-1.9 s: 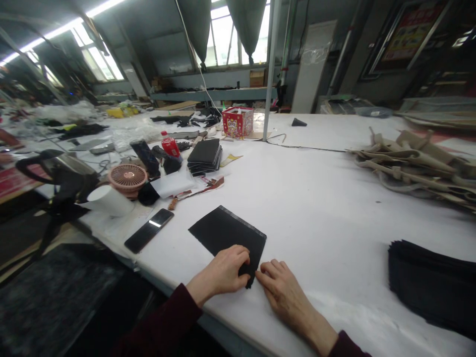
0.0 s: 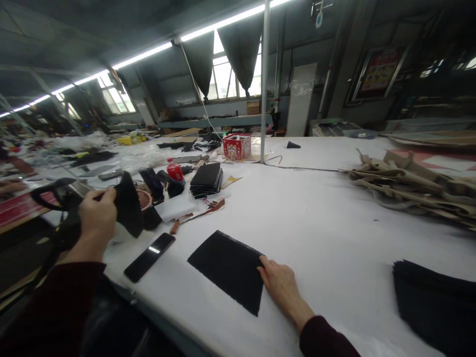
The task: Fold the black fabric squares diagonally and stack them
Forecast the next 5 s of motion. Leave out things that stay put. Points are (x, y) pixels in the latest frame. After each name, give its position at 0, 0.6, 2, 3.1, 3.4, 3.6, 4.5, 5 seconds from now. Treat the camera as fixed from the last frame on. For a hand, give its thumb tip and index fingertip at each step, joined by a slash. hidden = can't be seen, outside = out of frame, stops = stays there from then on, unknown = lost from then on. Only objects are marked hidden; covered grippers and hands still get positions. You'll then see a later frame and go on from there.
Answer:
black fabric piece: (129, 205) (311, 338) (322, 334) (315, 324) (316, 325) (312, 321) (317, 328) (323, 339)
left hand: (115, 186)/(115, 191) outside (309, 294)/(317, 276) (312, 292)/(314, 275) (311, 292)/(311, 273) (302, 278)/(305, 265) (295, 279)/(317, 277) (304, 291)/(322, 284)
right hand: (264, 267)/(261, 262) (356, 310)/(346, 314) (325, 297)/(314, 279) (322, 298)/(313, 281) (322, 298)/(313, 282) (324, 298)/(312, 282) (329, 296)/(319, 284) (337, 304)/(326, 291)

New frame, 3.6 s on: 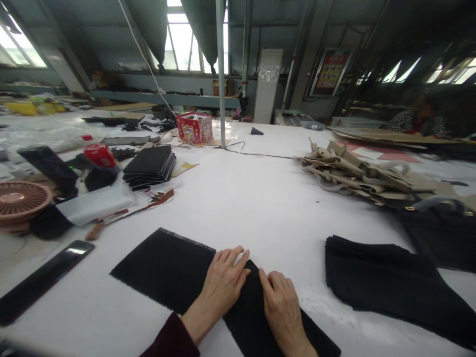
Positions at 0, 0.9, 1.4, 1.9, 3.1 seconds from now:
black fabric piece: (254, 312) (259, 317) (264, 328) (271, 332) (274, 331)
left hand: (248, 270)/(253, 255) (243, 271)/(264, 265) (250, 282)/(268, 271) (254, 286)/(274, 277) (262, 294)/(290, 293)
right hand: (268, 284)/(259, 270) (274, 281)/(265, 272) (279, 288)/(271, 277) (288, 298)/(279, 285) (306, 317)/(296, 308)

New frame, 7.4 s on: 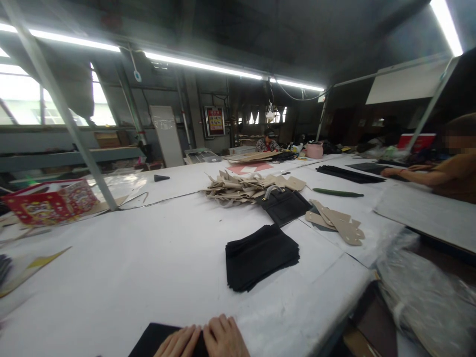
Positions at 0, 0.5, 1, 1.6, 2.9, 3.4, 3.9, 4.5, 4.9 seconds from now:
black fabric piece: (175, 342) (190, 344) (190, 351) outside (259, 258) (260, 253) stops
right hand: (205, 337)/(205, 332) outside/(222, 332) outside/(223, 333) (225, 342)/(218, 318) (265, 233)/(266, 222) (246, 305)/(238, 288) outside (185, 337)/(182, 341) (170, 329)/(167, 333)

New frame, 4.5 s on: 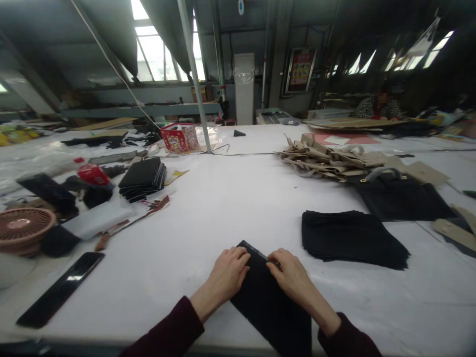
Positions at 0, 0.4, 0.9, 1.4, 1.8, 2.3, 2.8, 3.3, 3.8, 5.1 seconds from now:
black fabric piece: (266, 297) (258, 293) (253, 288) (251, 286) (251, 285) (250, 286) (254, 291) (253, 286) (254, 285) (257, 286)
left hand: (246, 267)/(253, 260) (242, 255)/(246, 254) (240, 254)/(248, 241) (239, 253)/(247, 243) (239, 253)/(246, 243) (239, 253)/(245, 243) (238, 253)/(246, 244) (235, 246)/(244, 238) (238, 250)/(247, 240) (249, 260)/(261, 250)
right hand: (271, 262)/(269, 264) (256, 250)/(255, 251) (254, 251)/(248, 245) (253, 254)/(246, 246) (251, 253)/(246, 247) (252, 254)/(245, 249) (251, 253)/(246, 249) (253, 246)/(247, 242) (256, 249)/(249, 246) (273, 262)/(264, 259)

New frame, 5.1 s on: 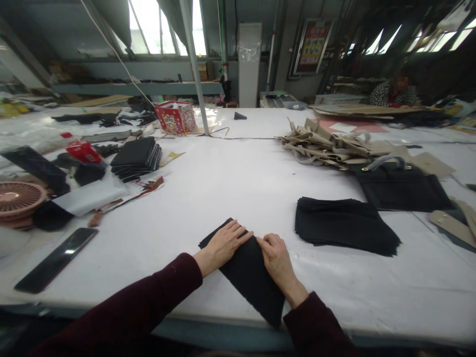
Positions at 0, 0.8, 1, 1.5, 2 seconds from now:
left hand: (240, 242)/(253, 233) (250, 250)/(265, 242) (254, 253)/(267, 244) (257, 257)/(273, 248) (262, 259)/(276, 251)
right hand: (264, 244)/(256, 241) (275, 253)/(265, 249) (276, 257)/(267, 250) (282, 260)/(272, 254) (287, 263)/(277, 258)

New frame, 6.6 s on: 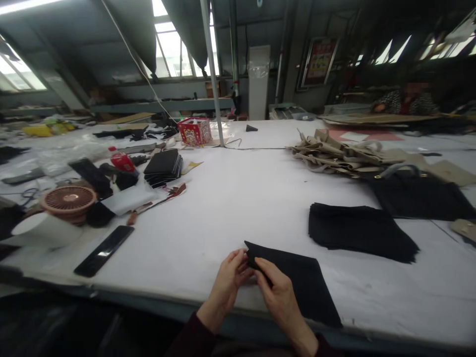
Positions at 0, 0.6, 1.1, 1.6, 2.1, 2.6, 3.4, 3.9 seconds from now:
black fabric piece: (294, 281) (291, 280) (292, 280) (292, 276) (293, 276) (298, 279) (281, 273) (277, 268)
left hand: (244, 252)/(246, 251) (261, 262)/(255, 258) (267, 260)/(263, 251) (262, 252)/(264, 255) (276, 261)/(275, 252) (273, 254)/(270, 246) (246, 232)/(246, 237) (252, 235)/(255, 236)
right hand: (259, 273)/(252, 260) (271, 261)/(261, 259) (280, 257)/(270, 254) (286, 254)/(274, 250) (282, 257)/(272, 251) (277, 260)/(269, 251) (332, 249)/(324, 251) (329, 247)/(339, 241)

